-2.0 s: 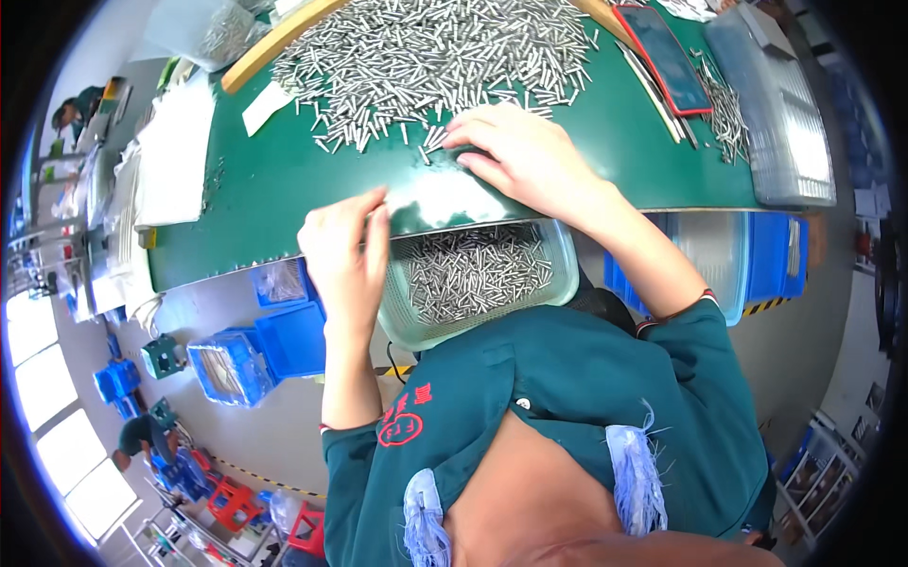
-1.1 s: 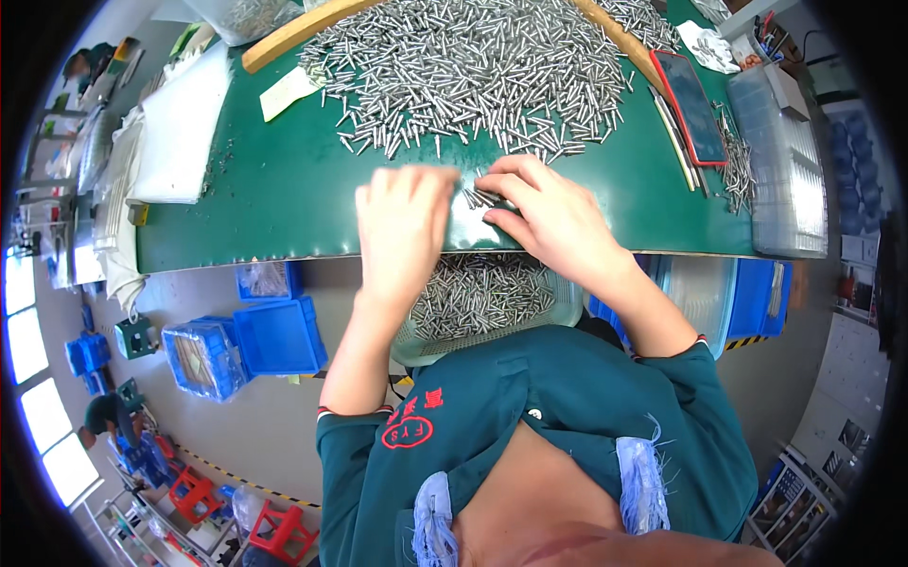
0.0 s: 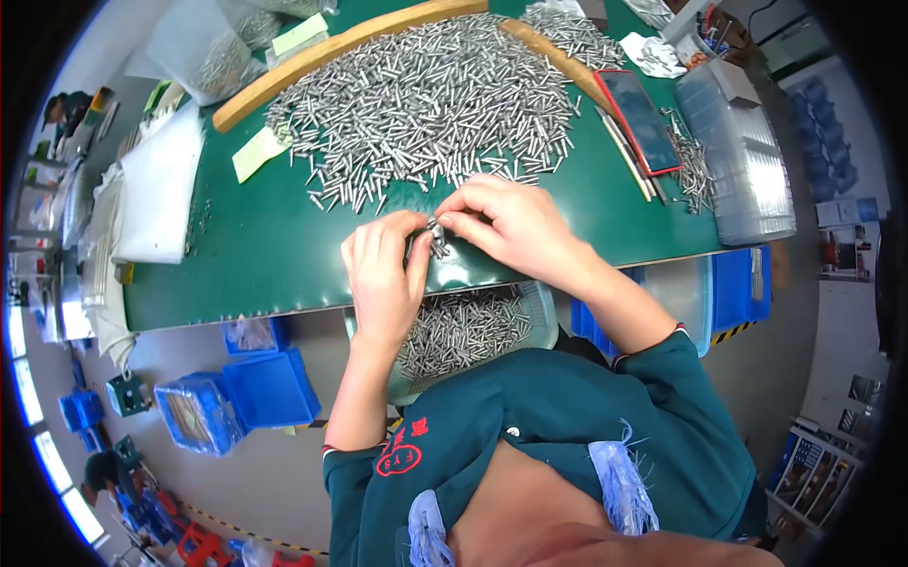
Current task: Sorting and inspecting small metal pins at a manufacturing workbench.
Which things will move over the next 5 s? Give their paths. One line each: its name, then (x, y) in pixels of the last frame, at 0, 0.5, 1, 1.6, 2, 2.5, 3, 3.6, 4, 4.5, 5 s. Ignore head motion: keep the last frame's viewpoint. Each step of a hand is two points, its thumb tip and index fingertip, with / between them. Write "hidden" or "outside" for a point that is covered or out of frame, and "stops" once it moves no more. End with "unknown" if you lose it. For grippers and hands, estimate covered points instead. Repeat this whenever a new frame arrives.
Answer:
left hand: (430, 239)/(421, 220) (440, 250)/(440, 238) (432, 256)/(430, 240) (411, 261)/(401, 249) (415, 256)/(409, 245) (415, 240)/(412, 232) (413, 203)/(414, 191) (414, 249)/(422, 224) (421, 230)/(430, 211) (404, 250)/(409, 243) (431, 265)/(432, 248)
right hand: (454, 217)/(454, 209) (616, 37)/(620, 34) (515, 184)/(509, 164) (456, 249)/(447, 232) (447, 256)/(445, 240) (456, 257)/(452, 239) (446, 257)/(445, 239) (464, 261)/(457, 223) (476, 254)/(465, 218) (480, 247)/(471, 226) (470, 257)/(458, 228)

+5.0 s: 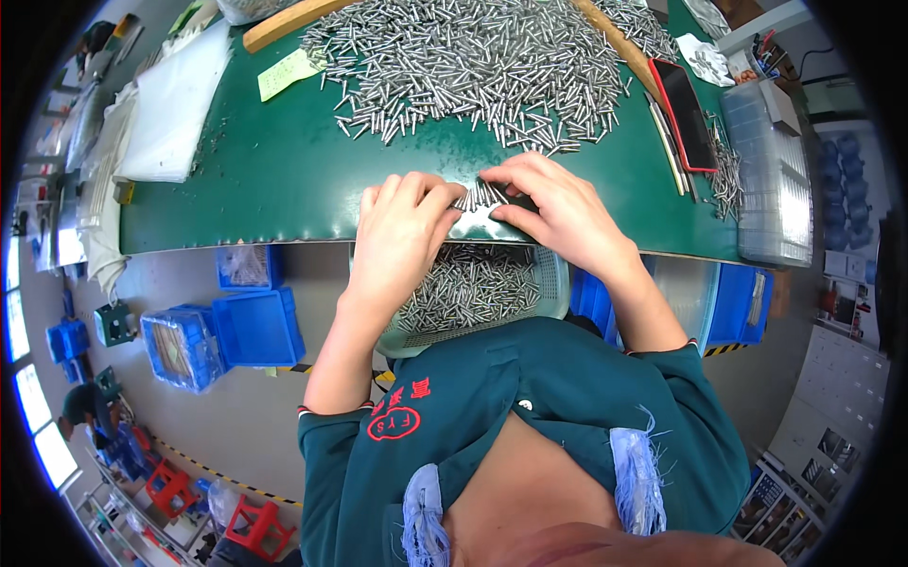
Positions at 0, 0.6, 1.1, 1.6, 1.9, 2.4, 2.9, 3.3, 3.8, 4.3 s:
single metal pin: hidden hidden hidden (477, 180) (611, 27) hidden hidden hidden hidden hidden
left hand: (454, 215)/(459, 196) (453, 221)/(451, 199) (455, 212)/(454, 199) (462, 203)/(457, 180) (491, 215)/(501, 182) (493, 219)/(489, 203) (438, 212)/(436, 186) (463, 218)/(465, 196) (460, 215)/(457, 196) (459, 205)/(455, 189)
right hand: (497, 213)/(489, 181) (491, 223)/(488, 185) (494, 189)/(486, 172) (496, 184)/(491, 171) (623, 39)/(621, 33) (657, 12)/outside (504, 218)/(502, 186) (491, 222)/(492, 193) (488, 222)/(486, 189) (480, 210)/(485, 181)

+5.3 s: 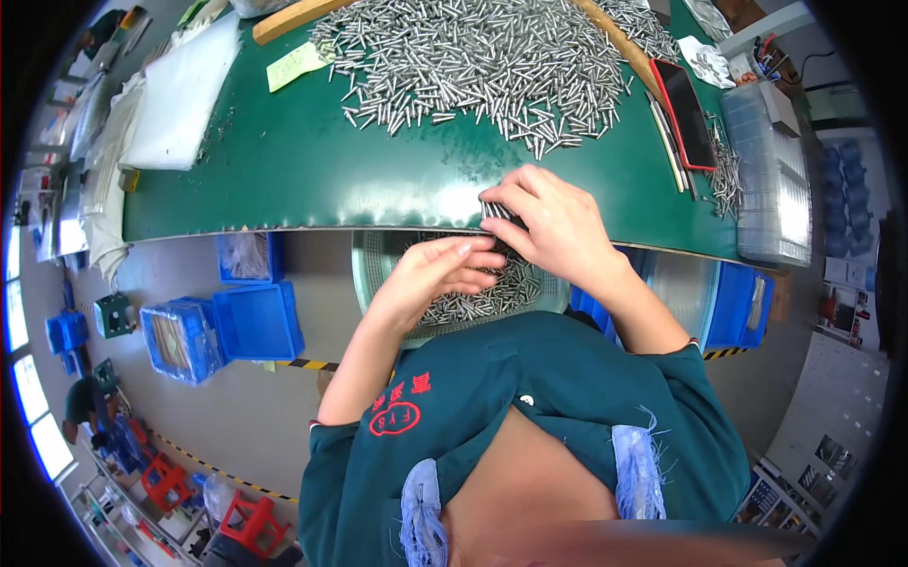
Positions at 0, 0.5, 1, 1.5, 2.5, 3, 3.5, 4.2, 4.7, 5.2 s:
small bunch of metal pins: (495, 211) (486, 237) (481, 232) (475, 228) (489, 254) (483, 277) hidden hidden hidden hidden
small bunch of metal pins: hidden hidden hidden hidden hidden hidden (544, 145) (501, 181) (497, 191) (496, 198)
left hand: (469, 243)/(490, 246) (486, 242)/(501, 244) (484, 240)/(497, 241) (481, 235)/(492, 238) (455, 240)/(478, 274) (459, 261)/(465, 287) (482, 197)/(478, 180) (479, 186)/(484, 174) (468, 196)/(468, 184) (479, 211)/(479, 195)
right hand: (492, 225)/(492, 199) (505, 248)/(488, 218) (501, 247)/(482, 195) (500, 242)/(476, 197) (490, 230)/(468, 244) (474, 260)/(461, 272) (568, 164)/(567, 148) (516, 195)/(514, 177) (504, 202)/(509, 189) (509, 207)/(503, 192)

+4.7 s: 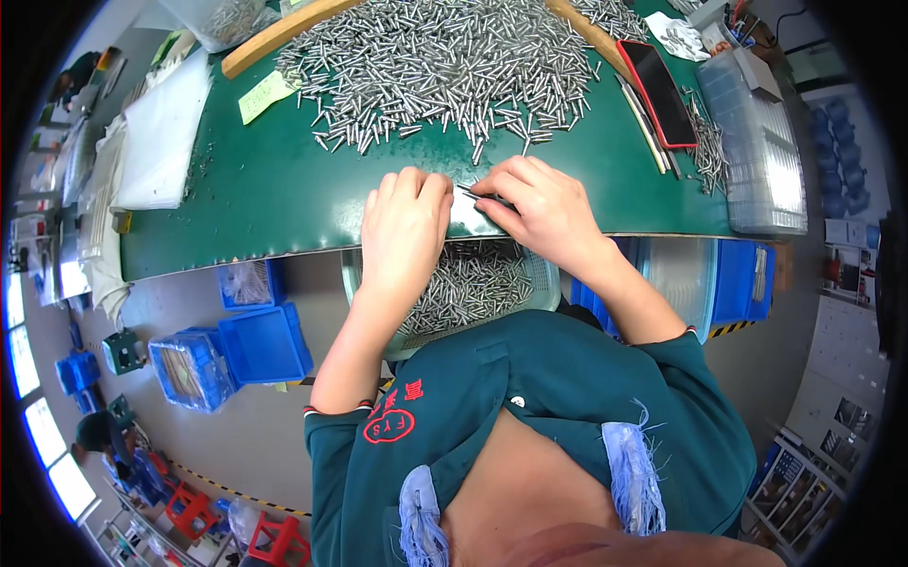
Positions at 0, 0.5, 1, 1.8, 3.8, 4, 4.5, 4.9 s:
small bunch of metal pins: (474, 196) (473, 204) (465, 205) (480, 247) (469, 248) (466, 249) (467, 259) (469, 276)
left hand: (446, 204)/(445, 193) (459, 218)/(457, 202) (445, 222)/(440, 211) (478, 244)/(496, 252) (474, 255)/(485, 249) (474, 252)/(483, 249) (476, 263)/(476, 258) (478, 285)/(481, 287)
right hand: (482, 206)/(485, 192) (487, 210)/(480, 196) (469, 222)/(463, 189) (491, 265)/(475, 237) (484, 246)/(466, 235) (491, 232)/(464, 213) (477, 254)/(462, 236) (472, 264)/(456, 249)

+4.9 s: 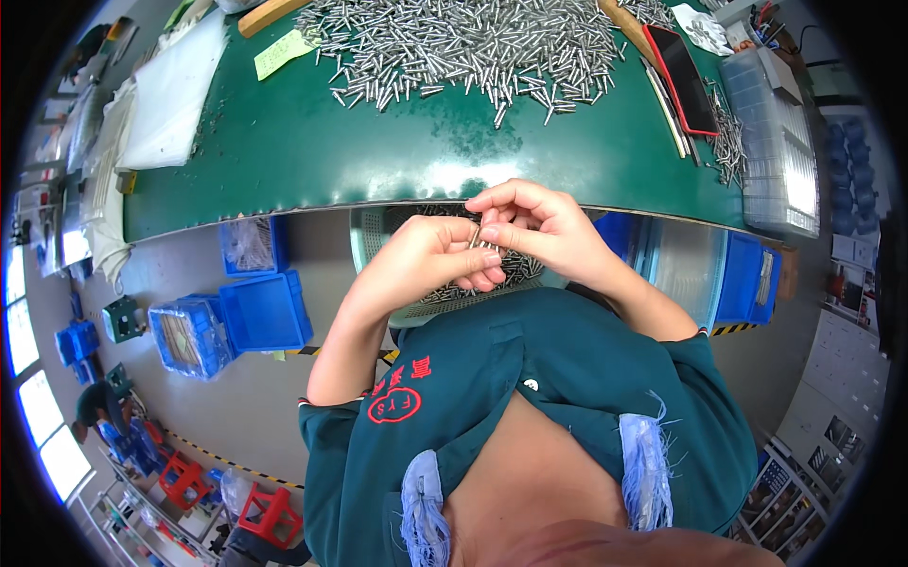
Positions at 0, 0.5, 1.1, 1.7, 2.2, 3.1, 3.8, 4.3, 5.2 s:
small bunch of metal pins: hidden hidden hidden (491, 126) (492, 141) (483, 158) (483, 159) (495, 160) (483, 164)
left hand: (492, 252)/(494, 256) (489, 274)/(500, 270) (413, 238)/(420, 226) (480, 138)/(466, 132) (493, 105)/(485, 92) (458, 175)/(459, 159) (462, 183)/(463, 167) (492, 177)/(489, 149) (470, 186)/(469, 164)
right hand: (487, 228)/(471, 213) (482, 231)/(460, 224) (475, 256)/(459, 248) (514, 127)/(513, 116) (502, 157)/(502, 141) (489, 178)/(476, 128) (501, 172)/(508, 156) (518, 143)/(517, 139) (544, 114)/(533, 89)

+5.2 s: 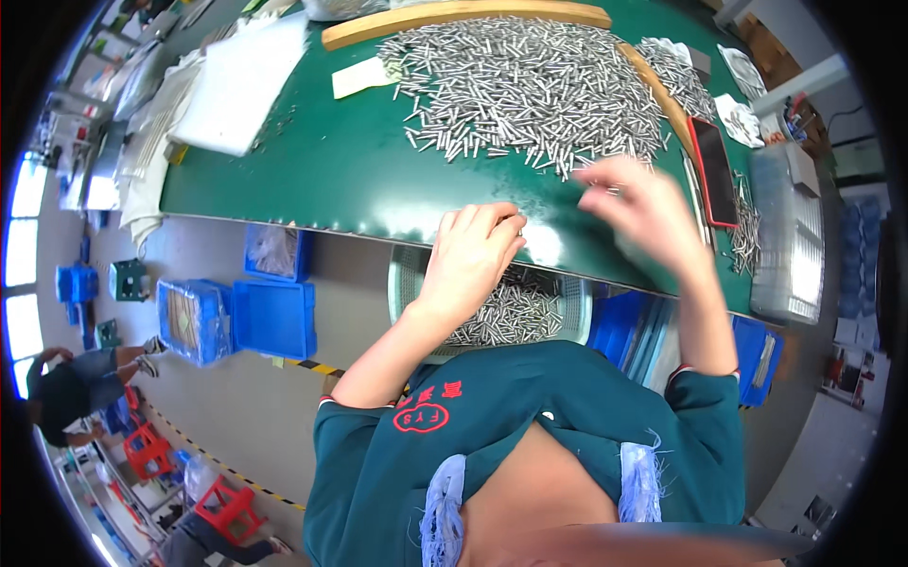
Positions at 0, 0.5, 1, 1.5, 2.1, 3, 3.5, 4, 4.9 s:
small bunch of metal pins: (530, 227) (524, 228) hidden hidden (527, 213) (514, 222) (514, 221) (521, 213) (533, 200)
left hand: (515, 244)/(519, 224) (457, 200)/(462, 182) (420, 135)/(421, 132) (464, 194)/(467, 185) (491, 208)/(498, 195) (495, 233)/(492, 220) (495, 216)/(493, 208) (497, 230)/(495, 207) (520, 216)/(525, 193)
right hand: (593, 192)/(588, 167) (525, 238)/(526, 222) (539, 219)/(537, 207) (543, 207)/(538, 195) (526, 226)/(526, 201) (522, 237)/(520, 204) (532, 211)/(533, 202) (666, 333)/(675, 329) (660, 314)/(662, 303)

